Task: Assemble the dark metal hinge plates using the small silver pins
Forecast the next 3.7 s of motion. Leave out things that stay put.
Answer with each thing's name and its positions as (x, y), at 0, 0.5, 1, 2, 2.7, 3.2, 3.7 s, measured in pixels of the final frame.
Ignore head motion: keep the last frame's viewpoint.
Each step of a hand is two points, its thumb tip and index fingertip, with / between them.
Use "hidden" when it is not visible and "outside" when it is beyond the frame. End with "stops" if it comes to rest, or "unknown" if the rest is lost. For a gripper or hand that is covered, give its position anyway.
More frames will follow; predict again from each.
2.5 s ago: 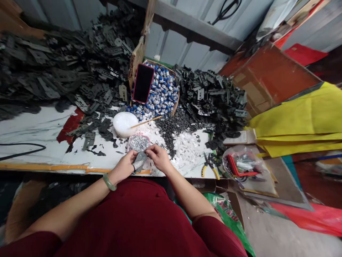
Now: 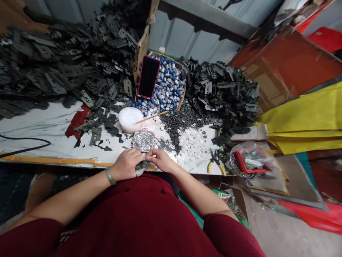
dark metal hinge plate assembly: (141, 168) (141, 169) (128, 167) (135, 148) (138, 152) (139, 153) (133, 156)
left hand: (143, 164)/(142, 164) (143, 167)/(146, 160) (129, 169)/(128, 167) (138, 148)/(135, 142) (142, 151)/(139, 148) (144, 151)/(137, 149) (137, 153)/(135, 152)
right hand: (144, 158)/(148, 159) (146, 163)/(148, 159) (130, 168)/(136, 163) (145, 142)/(145, 144) (144, 143)/(143, 145) (142, 145)/(143, 149) (161, 130)/(162, 135)

